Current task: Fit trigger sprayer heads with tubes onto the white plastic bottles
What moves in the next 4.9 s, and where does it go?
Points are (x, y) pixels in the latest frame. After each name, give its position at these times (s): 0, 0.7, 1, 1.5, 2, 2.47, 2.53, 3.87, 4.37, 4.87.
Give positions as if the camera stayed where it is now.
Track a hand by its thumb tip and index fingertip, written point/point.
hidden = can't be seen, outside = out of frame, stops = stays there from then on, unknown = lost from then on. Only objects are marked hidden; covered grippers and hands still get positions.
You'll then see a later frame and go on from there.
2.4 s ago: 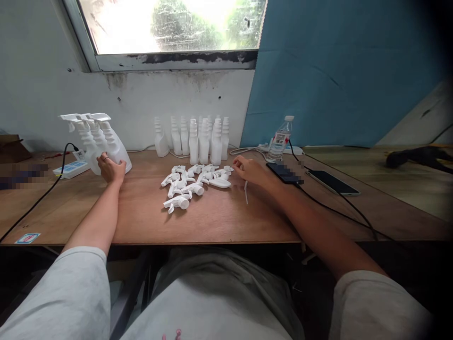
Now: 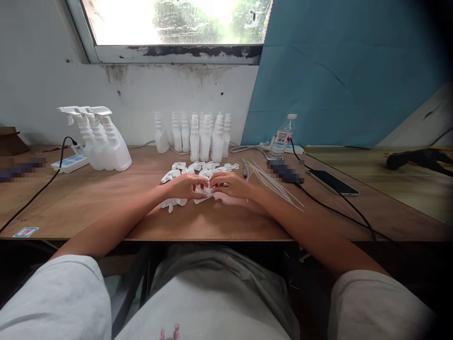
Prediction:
thin white dip tube: hidden hidden hidden hidden (257, 168) (248, 148) (245, 151) (245, 153) (227, 153) (215, 157)
right hand: (212, 189)/(211, 191) (254, 174)/(245, 174) (253, 176)/(246, 174) (255, 178)/(251, 179) (249, 162)/(246, 162) (244, 150)/(249, 147) (242, 152)/(246, 149) (226, 168)/(224, 172) (211, 180)/(214, 184) (208, 181)/(213, 185)

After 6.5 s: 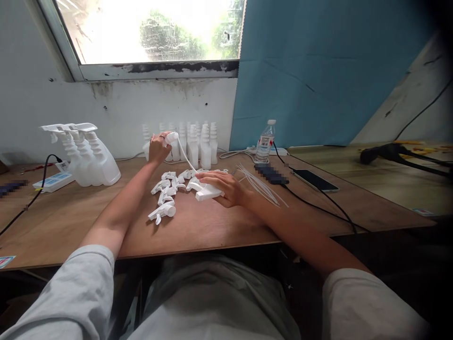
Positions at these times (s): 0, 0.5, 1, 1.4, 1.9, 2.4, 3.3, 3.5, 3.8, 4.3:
white trigger sprayer head: (206, 191) (235, 148) (206, 105) (198, 131) (199, 132) (202, 132) (206, 134) stops
thin white dip tube: (185, 154) (198, 161) hidden hidden hidden hidden hidden hidden hidden hidden
white plastic bottle: (165, 142) (160, 140) (200, 166) (200, 177) (197, 180) (200, 179) (203, 182) stops
left hand: (168, 145)/(171, 134) (173, 149)/(181, 140) (206, 163)/(206, 150) (197, 174)/(204, 162) (191, 124)/(194, 118) (196, 131)/(194, 128) (204, 132)/(197, 132) stops
right hand: (210, 194)/(200, 182) (226, 159)/(224, 147) (204, 115)/(203, 105) (200, 143)/(196, 134) (202, 139)/(199, 133) (199, 143)/(201, 142) (202, 143)/(206, 145) (198, 143)/(208, 144) (199, 142)/(207, 142) (197, 142)/(203, 147)

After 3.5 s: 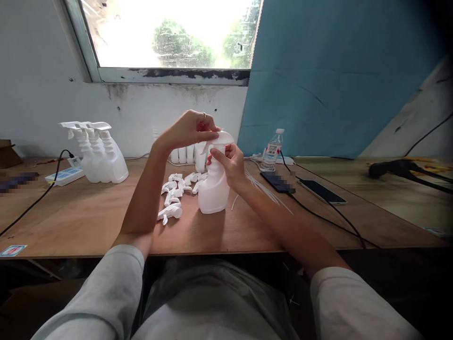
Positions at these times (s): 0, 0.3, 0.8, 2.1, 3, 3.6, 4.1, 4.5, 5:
white trigger sprayer head: (221, 139) (221, 137) (222, 137) (227, 140) (226, 140) (157, 101) (130, 119) (117, 127) (117, 126)
white plastic bottle: (214, 186) (214, 187) (215, 187) (218, 191) (218, 191) (173, 153) (144, 157) (130, 158) (129, 160)
left hand: (219, 138)/(208, 138) (218, 135)/(208, 138) (220, 136)/(210, 138) (227, 135)/(217, 139) (227, 135)/(220, 139) (157, 96)/(154, 97) unknown
right hand: (212, 148)/(220, 149) (212, 147)/(219, 147) (211, 147)/(214, 152) (207, 153)/(216, 150) (209, 153)/(217, 149) (218, 165)/(220, 157) (224, 174)/(223, 167) (225, 175)/(224, 169) (235, 175)/(234, 177)

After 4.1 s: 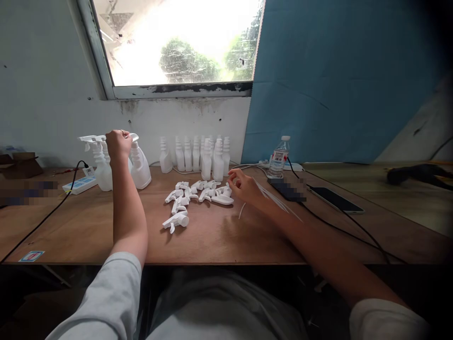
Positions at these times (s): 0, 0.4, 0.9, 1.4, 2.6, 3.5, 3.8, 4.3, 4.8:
white trigger sprayer head: (141, 132) (128, 139) stops
white plastic bottle: (153, 167) (139, 168) stops
thin white dip tube: (243, 205) (243, 205) (243, 205) (243, 205) (243, 205) hidden hidden (248, 200) (246, 190)
right hand: (230, 182)/(229, 176) (231, 183)/(230, 177) (241, 183)/(240, 185) (235, 190)/(230, 189) (233, 183)/(234, 185) (224, 201)/(224, 203) (223, 201)/(223, 204) (256, 193)/(250, 195) unknown

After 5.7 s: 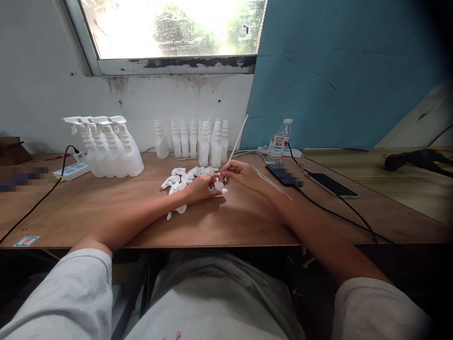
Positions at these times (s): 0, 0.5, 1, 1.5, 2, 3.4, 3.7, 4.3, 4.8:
white trigger sprayer head: (219, 187) (219, 187) (218, 187) (219, 189) (220, 178) (242, 160) (238, 166) (243, 160) (266, 107)
thin white dip tube: (237, 142) (236, 141) (237, 141) (230, 144) (220, 134) (227, 132) (215, 139) (220, 147) hidden
white plastic bottle: (204, 145) (204, 145) (204, 145) (204, 145) (204, 145) (194, 141) (184, 142) (189, 146) (227, 159)
left hand: (222, 194)/(221, 181) (222, 194)/(221, 184) (221, 194)/(221, 185) (222, 193)/(219, 188) (223, 166)/(222, 165) (196, 153)/(192, 150) (181, 153)/(179, 145) (182, 150)/(188, 139) (213, 168)/(213, 160)
right hand: (223, 173)/(225, 173) (220, 177)/(223, 179) (220, 178)/(223, 180) (217, 178)/(221, 182) (225, 176)/(213, 165) (239, 167)/(238, 155) (235, 173)/(233, 160) (238, 166)/(238, 154) (254, 122)/(260, 116)

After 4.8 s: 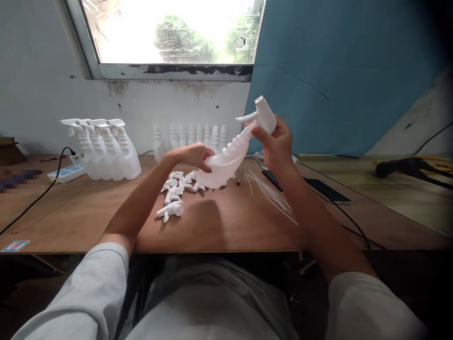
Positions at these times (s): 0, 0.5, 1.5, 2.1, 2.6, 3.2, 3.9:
white trigger sprayer head: (260, 115) (224, 131) (227, 134) (230, 136) (230, 136) (229, 135) (225, 137)
white plastic bottle: (223, 164) (219, 177) (219, 180) (221, 182) (220, 182) (221, 182) (223, 184)
left hand: (209, 173)/(210, 165) (210, 182)/(210, 173) (223, 128)/(224, 129) (226, 130)/(226, 131) (226, 131)/(227, 132) (226, 129)/(226, 129) (218, 191)/(218, 179)
right hand: (249, 130)/(255, 123) (224, 137)/(220, 140) (222, 146)/(222, 143) (221, 147)/(219, 146) (225, 145)/(220, 146) (222, 147)/(220, 147) (219, 154)/(213, 153)

